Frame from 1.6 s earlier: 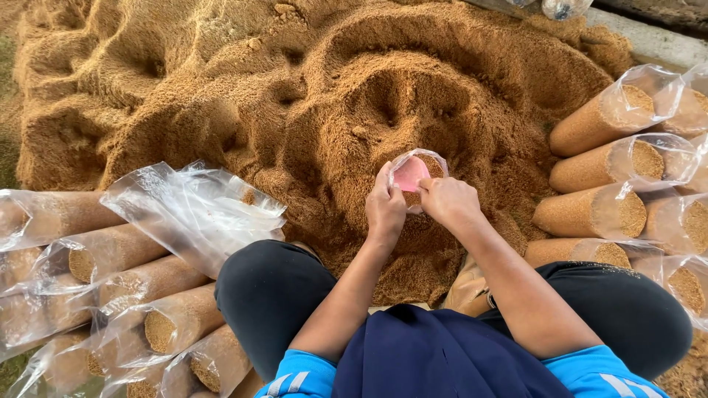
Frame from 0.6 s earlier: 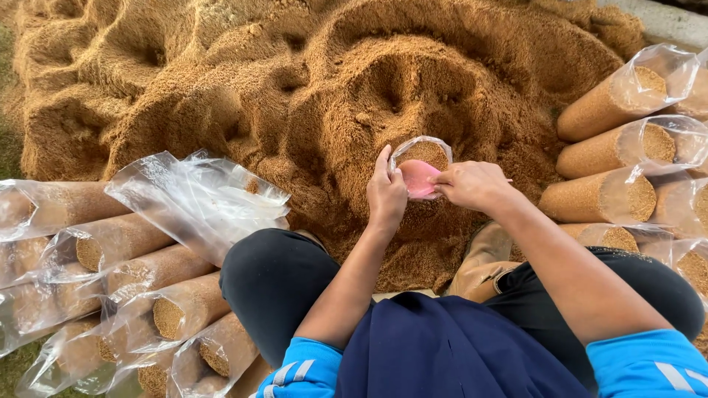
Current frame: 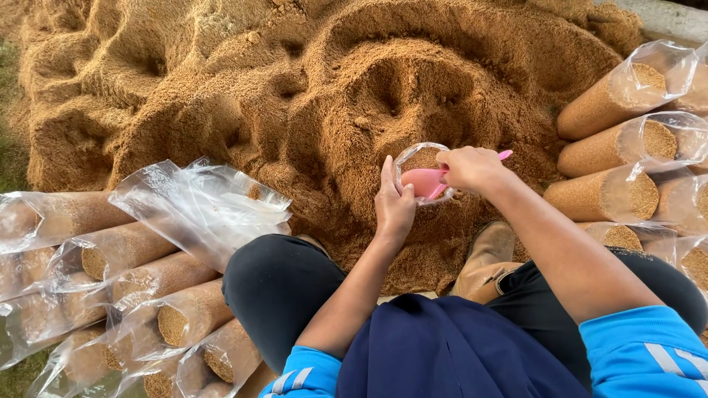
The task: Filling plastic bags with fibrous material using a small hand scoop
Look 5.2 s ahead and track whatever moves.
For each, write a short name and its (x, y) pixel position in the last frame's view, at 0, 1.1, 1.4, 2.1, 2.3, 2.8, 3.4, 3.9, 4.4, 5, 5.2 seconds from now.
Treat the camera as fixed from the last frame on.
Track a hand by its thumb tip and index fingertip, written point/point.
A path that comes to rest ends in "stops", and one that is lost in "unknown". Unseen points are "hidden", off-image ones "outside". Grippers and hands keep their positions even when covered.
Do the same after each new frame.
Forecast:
pink plastic scoop: (438, 178) (437, 174) (436, 175) (451, 162) (450, 160) (442, 168) (479, 137) (468, 193) (447, 190) (444, 185) (439, 181)
left hand: (410, 186)/(389, 154) (422, 214)/(428, 209) (428, 207)/(426, 207) (423, 208)/(425, 206) (428, 214)/(430, 205) (444, 208)/(451, 196) (422, 190)/(423, 189) (425, 154)/(431, 142) (422, 150)/(426, 152) (422, 154)/(415, 148) (420, 153)/(413, 156)
right hand: (440, 176)/(446, 175) (439, 173)/(442, 168) (438, 168)/(433, 166) (457, 157)/(461, 152) (457, 155)/(453, 147) (446, 162)/(432, 166) (492, 139)/(483, 132) (487, 210)/(484, 181) (449, 201)/(449, 194) (447, 195)/(443, 197) (444, 190)/(440, 194)

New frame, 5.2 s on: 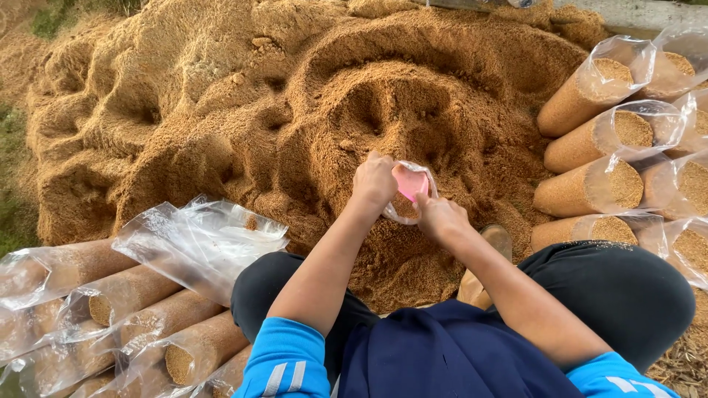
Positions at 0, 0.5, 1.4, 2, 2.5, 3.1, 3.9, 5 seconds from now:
pink plastic scoop: (417, 192) (408, 194) (449, 144) (435, 155) stops
left hand: (395, 168)/(390, 172) (383, 171)/(392, 169) (387, 191)/(373, 168) (385, 194)/(379, 178) (384, 192)/(384, 176) (382, 192)/(386, 176) (375, 188)/(382, 181) (375, 186)/(385, 183)
right hand: (421, 200)/(420, 204) (419, 214)/(414, 215) (448, 163)/(451, 149) (418, 184)/(416, 177) (418, 191)/(422, 183) (420, 179)/(422, 177) (419, 177)/(418, 174) (423, 172)/(422, 169)

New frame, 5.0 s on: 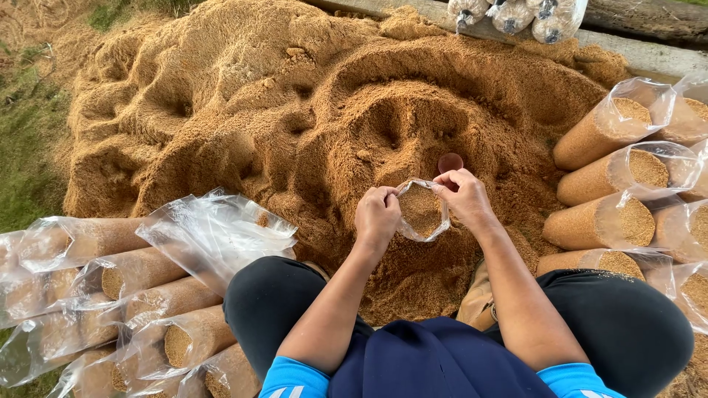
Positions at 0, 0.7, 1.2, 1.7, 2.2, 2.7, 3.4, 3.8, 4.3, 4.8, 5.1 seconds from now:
pink plastic scoop: (451, 169) (451, 169) (451, 169) (451, 169) (457, 173) (461, 176) (456, 171) (456, 181) (462, 170) (428, 204) (428, 210)
clear plastic bag of sawdust: (420, 210) (420, 210) (419, 206) (422, 202) (419, 194) (423, 186) (417, 181) (415, 190) (409, 202) (408, 204) (404, 207)
left hand: (390, 198)/(399, 196) (391, 205)/(392, 187) (387, 212)/(385, 184) (403, 229)/(413, 226) (406, 211)/(408, 208) (415, 210)/(419, 217) (413, 206)/(418, 205) (411, 211)/(417, 214) (408, 227)/(417, 227) (409, 236)/(417, 232) (406, 235)/(415, 234)
right hand: (438, 189)/(438, 187) (444, 190)/(446, 190) (456, 197)/(456, 190) (457, 193)/(463, 183) (453, 178)/(454, 168) (465, 181)/(464, 180) (464, 195)/(456, 187) (463, 191)/(460, 189) (483, 183)/(478, 178) (449, 208)/(446, 207) (447, 217)/(445, 219)

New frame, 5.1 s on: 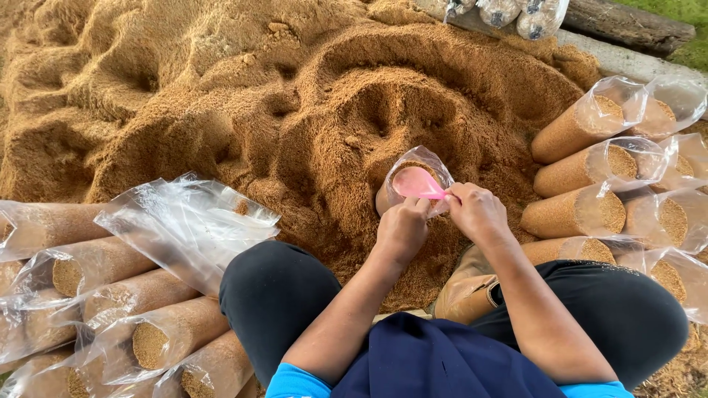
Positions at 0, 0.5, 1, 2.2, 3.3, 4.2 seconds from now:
pink plastic scoop: (434, 190) (446, 180) (434, 180) (446, 164) (408, 194) (411, 182)
left hand: (415, 214)/(423, 213) (418, 215)/(424, 214) (418, 216)/(424, 212) (444, 200)/(436, 200) (395, 207)/(396, 194) (399, 196)/(406, 186)
right hand: (453, 197)/(450, 199) (465, 175)/(462, 182) (451, 177)/(449, 186) (440, 187)/(442, 181) (467, 186)/(465, 176) (462, 186)/(459, 178)

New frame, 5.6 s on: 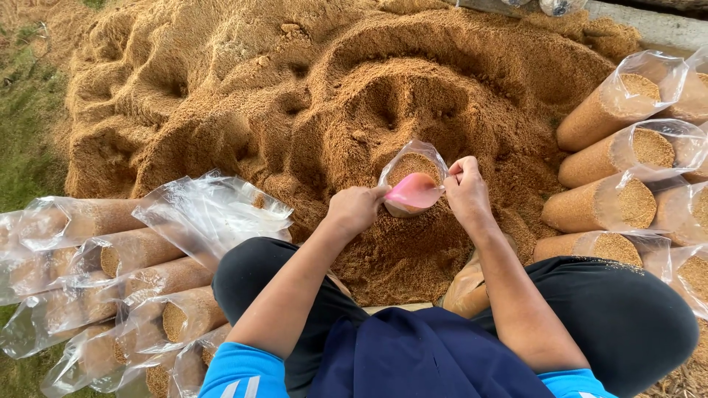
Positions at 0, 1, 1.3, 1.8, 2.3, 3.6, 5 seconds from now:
pink plastic scoop: (398, 193) (400, 175) (394, 177) (398, 187) (396, 185) (383, 144) (394, 155)
clear plastic bag of sawdust: (413, 181) (411, 182) (411, 182) (413, 183) (413, 183) (417, 184) outside
left hand: (381, 195)/(387, 192) (385, 184)/(394, 175) (379, 190)/(386, 185) (373, 199)/(387, 189) (382, 191)/(387, 189) (393, 170)/(393, 177) (373, 149)/(376, 140)
right hand: (452, 183)/(450, 173) (452, 183)/(448, 172) (451, 183)/(448, 174) (453, 182)/(450, 172) (455, 183)/(452, 174) (434, 178)/(456, 161) outside

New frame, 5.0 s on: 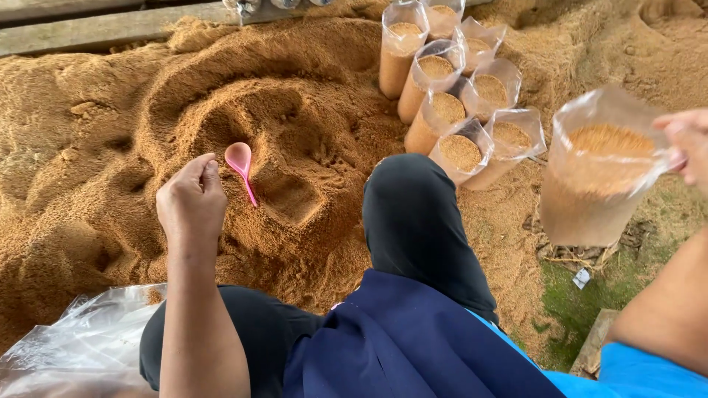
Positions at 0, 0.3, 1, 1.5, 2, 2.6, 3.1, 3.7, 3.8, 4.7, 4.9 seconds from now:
clear plastic bag of sawdust: (597, 171) (530, 214) (493, 212) (496, 196) (491, 194) (496, 188) (504, 196) (501, 191) (501, 192) (507, 202) (501, 192)
left hand: (207, 165)/(206, 157) (210, 171)/(209, 161) (212, 174)/(215, 168) (215, 175)/(220, 171) (221, 177)/(224, 173) (225, 190)/(226, 178) (227, 192)/(228, 182) (229, 195)/(228, 185) (231, 195)/(231, 185) stops
right hand: (678, 120)/(664, 118) (571, 197)/(561, 193) (523, 188)/(519, 187) (526, 169)/(531, 164) (518, 178)/(511, 177) (528, 163)/(523, 165) (537, 182)/(536, 177) (531, 167)/(526, 163) (534, 170)/(530, 168) (537, 213)/(531, 209) (544, 199)/(536, 197)

